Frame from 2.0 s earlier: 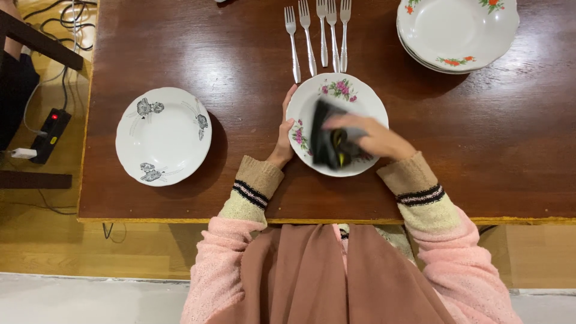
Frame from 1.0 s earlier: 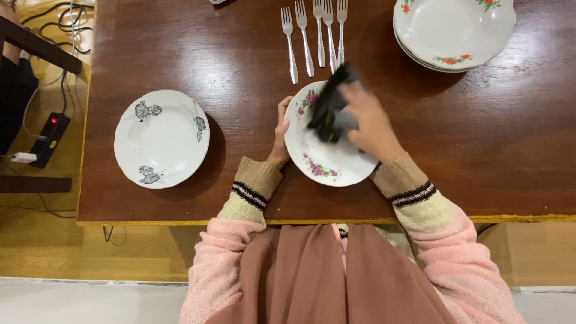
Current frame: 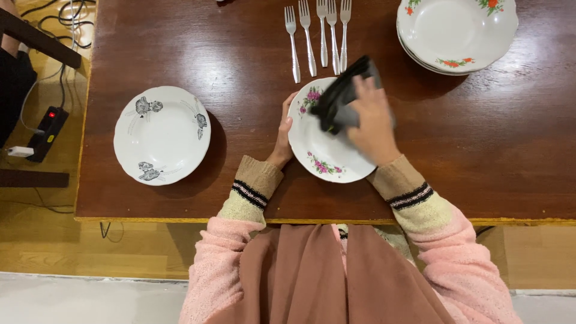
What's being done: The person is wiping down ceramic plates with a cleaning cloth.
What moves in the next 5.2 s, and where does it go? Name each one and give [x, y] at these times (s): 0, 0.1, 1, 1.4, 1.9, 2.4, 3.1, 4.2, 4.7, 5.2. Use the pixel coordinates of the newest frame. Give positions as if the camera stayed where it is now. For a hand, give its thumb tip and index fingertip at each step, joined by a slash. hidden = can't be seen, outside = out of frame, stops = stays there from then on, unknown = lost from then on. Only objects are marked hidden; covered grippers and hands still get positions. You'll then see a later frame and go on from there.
gray cleaning cloth with black trim: [349, 98] [321, 124] [321, 122] [335, 116] [321, 134] [317, 141] [362, 107] [318, 142] [320, 143] [327, 141]
left hand: [293, 117]/[304, 90] [290, 115]/[302, 90] [287, 120]/[301, 94] [284, 116]/[299, 92] [284, 116]/[298, 92] [284, 116]/[298, 93] [289, 119]/[302, 92] [284, 113]/[306, 108] stops
right hand: [350, 127]/[345, 110] [333, 149]/[318, 127] [326, 153]/[299, 122] [339, 146]/[317, 118] [334, 158]/[309, 146] [319, 155]/[307, 154] [348, 135]/[333, 113] [324, 154]/[306, 151] [327, 154]/[306, 147] [334, 151]/[315, 144]

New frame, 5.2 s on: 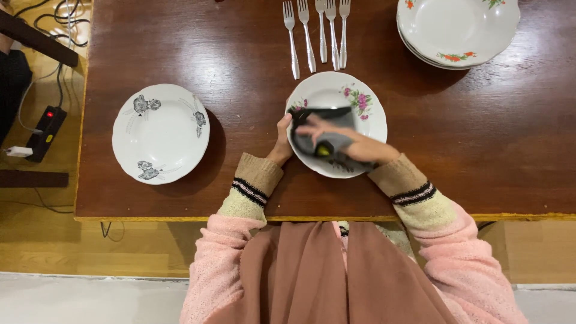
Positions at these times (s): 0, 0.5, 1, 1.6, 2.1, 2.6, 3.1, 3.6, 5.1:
white plate with pink flowers: [337, 125] [342, 130] [337, 124] [336, 123] [337, 123] [340, 114] [334, 120] stops
gray cleaning cloth with black trim: [327, 137] [332, 128] [320, 139] [325, 139] [330, 134] [356, 109] [370, 102] [367, 102] [324, 127]
left hand: [290, 107]/[308, 105] [293, 114]/[304, 95] [285, 112]/[294, 93] [286, 111]/[296, 91] [290, 113]/[295, 93] [305, 124]/[293, 93] [288, 110]/[298, 102] [284, 109]/[297, 91] [287, 109]/[299, 88]
right hand: [334, 147]/[315, 141] [339, 145]/[316, 134] [330, 154]/[311, 147] [335, 152]/[314, 148] [337, 149]/[319, 145] [359, 133]/[335, 114] [352, 132]/[338, 108] [358, 131]/[340, 107] [341, 149]/[312, 139]

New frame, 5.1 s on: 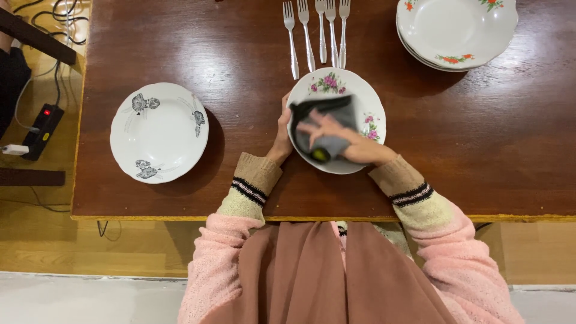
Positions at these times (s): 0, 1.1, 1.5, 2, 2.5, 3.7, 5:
gray cleaning cloth with black trim: [325, 128] [350, 114] [328, 137] [325, 130] [329, 129] [331, 117] [362, 97]
right hand: [341, 150]/[312, 140] [360, 139]/[333, 120] [353, 154]/[323, 150] [343, 149]/[321, 144] [338, 145]/[319, 138] [330, 144]/[315, 123] [351, 128]/[332, 96]

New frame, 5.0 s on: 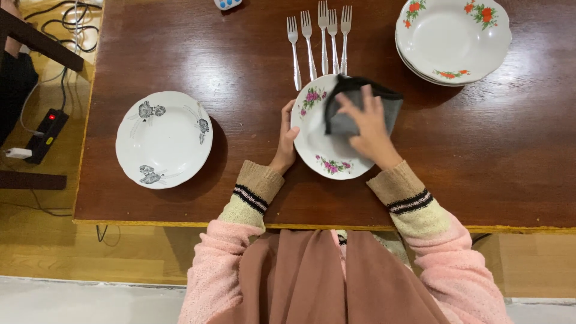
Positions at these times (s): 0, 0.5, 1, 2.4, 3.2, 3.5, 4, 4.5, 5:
gray cleaning cloth with black trim: [362, 109] [353, 118] [333, 133] [323, 138] [364, 106] [354, 113] [354, 114] [361, 110] [365, 108]
left hand: [296, 125]/[298, 97] [301, 130]/[307, 109] [301, 123]/[305, 101] [288, 119]/[296, 98] [308, 121]/[306, 101] [298, 127]/[298, 101] [289, 122]/[295, 98] [292, 119]/[299, 97] [304, 129]/[305, 98]
right hand: [351, 138]/[333, 107] [348, 145]/[328, 117] [340, 155]/[317, 139] [335, 160]/[308, 145] [350, 137]/[336, 111] [349, 136]/[332, 115] [351, 139]/[332, 119] [352, 135]/[338, 114] [353, 136]/[337, 99]

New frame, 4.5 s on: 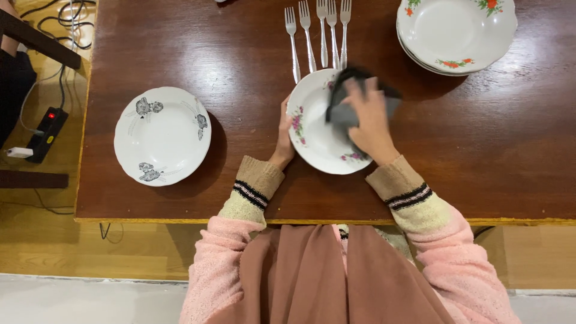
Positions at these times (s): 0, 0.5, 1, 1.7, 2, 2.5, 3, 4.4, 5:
gray cleaning cloth with black trim: [362, 103] [366, 102] [375, 97] [323, 138] [350, 116] [333, 127] [329, 130] [327, 134] [345, 115]
left hand: [292, 114]/[298, 92] [304, 124]/[305, 92] [314, 134]/[308, 93] [292, 118]/[294, 93] [294, 118]/[296, 94] [289, 113]/[301, 106] [294, 117]/[292, 96] [295, 118]/[306, 101] [288, 112]/[300, 97]
right hand: [353, 130]/[339, 108] [354, 130]/[338, 93] [353, 123]/[345, 92] [334, 154]/[311, 146] [346, 139]/[330, 119] [339, 147]/[319, 133] [341, 155]/[313, 141] [340, 155]/[313, 144] [354, 138]/[330, 120]

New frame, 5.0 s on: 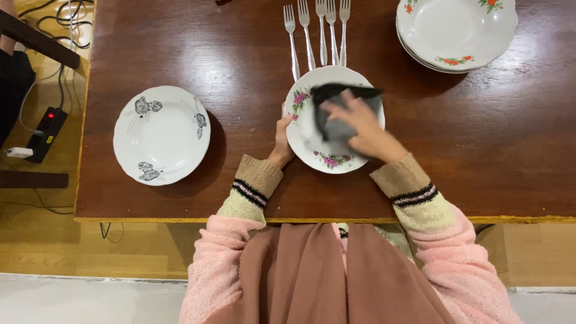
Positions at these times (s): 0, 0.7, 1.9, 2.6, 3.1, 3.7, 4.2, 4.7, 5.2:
gray cleaning cloth with black trim: [345, 113] [333, 120] [361, 103] [338, 124] [358, 108] [350, 120] [350, 157] [360, 153] [345, 111]
left hand: [287, 111]/[299, 96] [283, 112]/[298, 96] [291, 114]/[308, 116] [288, 110]/[307, 112] [289, 113]/[308, 115] [289, 109]/[308, 114] [289, 110]/[307, 112] stops
right hand: [353, 137]/[329, 119] [332, 150]/[313, 127] [345, 133]/[335, 107] [347, 145]/[325, 124] [353, 133]/[332, 109] [340, 145]/[330, 121] [361, 184]/[333, 158] [360, 172]/[336, 151] [337, 137]/[325, 99]

